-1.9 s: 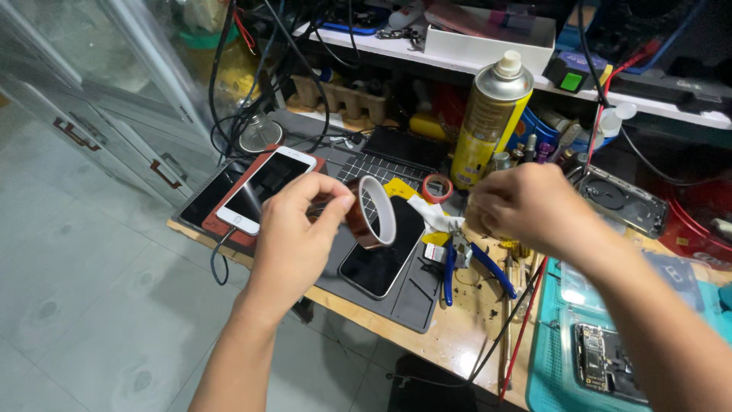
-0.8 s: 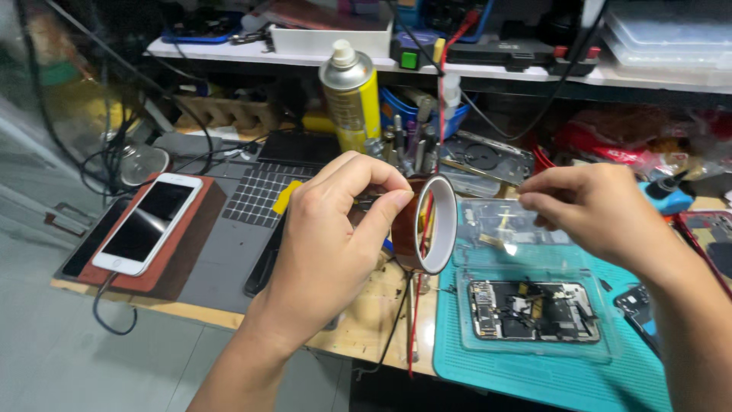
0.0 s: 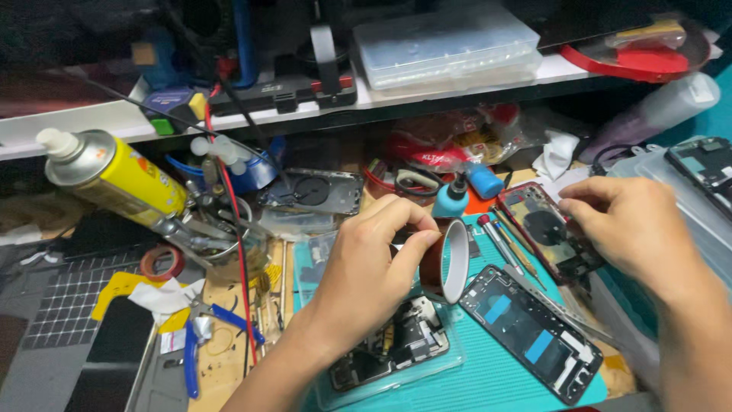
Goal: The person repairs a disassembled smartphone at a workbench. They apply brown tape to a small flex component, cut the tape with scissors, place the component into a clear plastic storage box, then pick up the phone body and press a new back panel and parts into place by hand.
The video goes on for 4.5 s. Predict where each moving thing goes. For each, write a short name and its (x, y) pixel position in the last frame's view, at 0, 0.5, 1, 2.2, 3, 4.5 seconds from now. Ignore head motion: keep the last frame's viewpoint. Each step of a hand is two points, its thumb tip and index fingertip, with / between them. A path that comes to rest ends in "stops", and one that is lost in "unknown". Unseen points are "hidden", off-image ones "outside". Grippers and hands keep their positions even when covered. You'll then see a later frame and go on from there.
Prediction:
roll of brown tape: (444, 261) (398, 249) (335, 251) (324, 261) (318, 289) (181, 345)
scissors with black and grey handles: (409, 181) (409, 181) (409, 181) hidden (394, 166) (297, 291)
left hand: (429, 234)/(424, 232) (378, 227)/(371, 228) (305, 237)/(301, 236) (275, 254)/(273, 251) (299, 263)/(295, 250) (133, 343)/(112, 334)
right hand: (571, 205)/(569, 194) (492, 171)/(489, 164) (380, 211)/(376, 195) (405, 152)/(408, 154) (413, 191)/(415, 140) (348, 320)/(317, 234)

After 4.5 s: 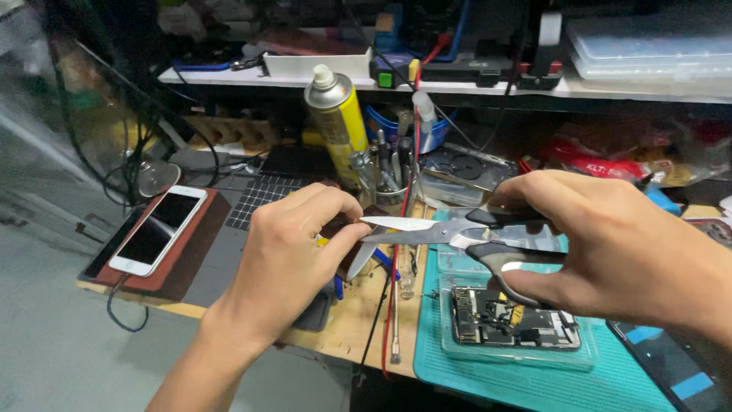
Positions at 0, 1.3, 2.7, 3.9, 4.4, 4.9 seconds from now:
roll of brown tape: (357, 254) (321, 254) stops
scissors with black and grey handles: (469, 238) (578, 183) (581, 174) stops
small flex component with amber tape: (357, 220) (420, 177) (548, 213) (553, 238) (540, 234) (543, 234)
left hand: (363, 227)/(353, 217) (433, 182)/(426, 168) (532, 211)/(546, 217) (546, 244)/(550, 235) (535, 231)/(540, 219) (546, 246)/(541, 229)
right hand: (513, 275)/(504, 194) (590, 213)/(606, 165) (550, 225)/(554, 187) (578, 249)/(567, 214) (578, 246)/(568, 218) (561, 235)/(558, 215)

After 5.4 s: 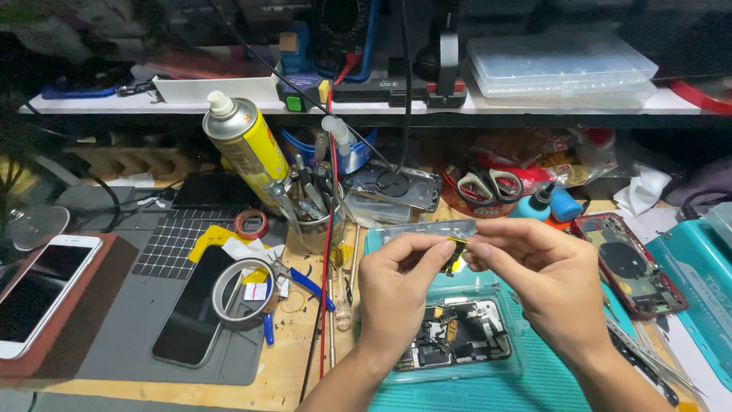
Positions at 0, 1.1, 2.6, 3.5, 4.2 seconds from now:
left hand: (447, 248)/(451, 243) (450, 258)/(445, 243) (435, 235)/(442, 233) (438, 257)/(438, 237) (438, 251)/(432, 235)
right hand: (483, 251)/(479, 227) (474, 252)/(474, 243) (457, 253)/(456, 250) (465, 261)/(460, 253) (455, 268)/(456, 245)

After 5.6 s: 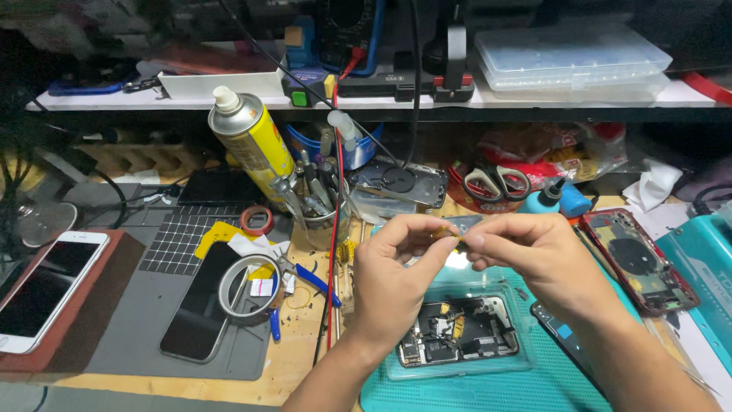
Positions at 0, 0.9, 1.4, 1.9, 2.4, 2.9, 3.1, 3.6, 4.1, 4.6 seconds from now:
small flex component with amber tape: (452, 238) (453, 262) (448, 259) (443, 250) (453, 242) (447, 248) (455, 254) (464, 260) (515, 278) (476, 309)
left hand: (451, 243)/(448, 228) (450, 250)/(453, 242) (437, 234)/(447, 239) (438, 234)/(443, 231) (450, 258)/(448, 241) (447, 256)/(443, 235) (445, 265)/(441, 249) (462, 286)/(452, 243) (508, 283)/(508, 273) (430, 291)/(429, 271)
right hand: (482, 239)/(467, 244) (464, 251)/(463, 237) (469, 263)/(458, 230) (465, 247)/(458, 244) (468, 241)/(461, 243) (471, 258)/(464, 246) (478, 266)/(471, 246) (494, 266)/(485, 250) (534, 300)/(527, 279) (492, 311)/(488, 300)

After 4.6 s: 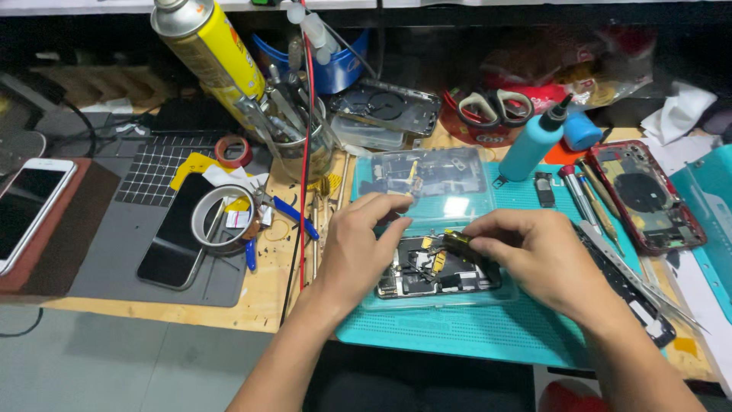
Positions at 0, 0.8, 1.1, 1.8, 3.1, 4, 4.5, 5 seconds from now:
small flex component with amber tape: (460, 244) (467, 275) (467, 275) (467, 275) (467, 275) hidden hidden hidden
clear plastic box containing an opened phone: (435, 235) (433, 236) (432, 236) (433, 248) (432, 269) (445, 281) (446, 278) (451, 280)
left hand: (408, 221)/(408, 200) (358, 179)/(366, 162) (362, 175)/(374, 160) (364, 155)/(369, 149) (417, 271)/(422, 254) (422, 324)/(416, 275) (429, 329)/(418, 262) (428, 327)/(421, 264)
right hand: (474, 244)/(472, 233) (480, 180)/(467, 138) (468, 164)/(470, 135) (492, 163)/(488, 137) (505, 206)/(503, 183) (456, 334)/(471, 290) (455, 338)/(470, 293) (458, 323)/(462, 274)

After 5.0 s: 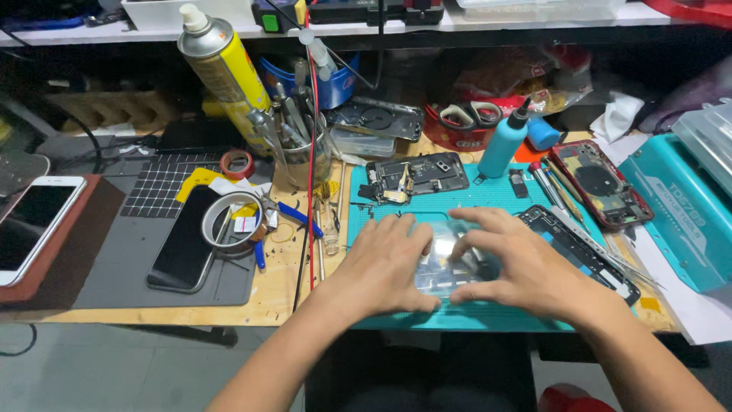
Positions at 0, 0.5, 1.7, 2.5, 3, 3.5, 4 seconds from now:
clear plastic box containing an opened phone: (448, 259) (493, 210) (540, 96) outside outside stops
left hand: (431, 306)/(420, 248) (483, 237)/(449, 154) (484, 97)/(441, 53) outside outside (465, 40)/outside outside
right hand: (458, 296)/(457, 254) (552, 191)/(546, 161) (663, 120)/(655, 81) outside outside outside outside

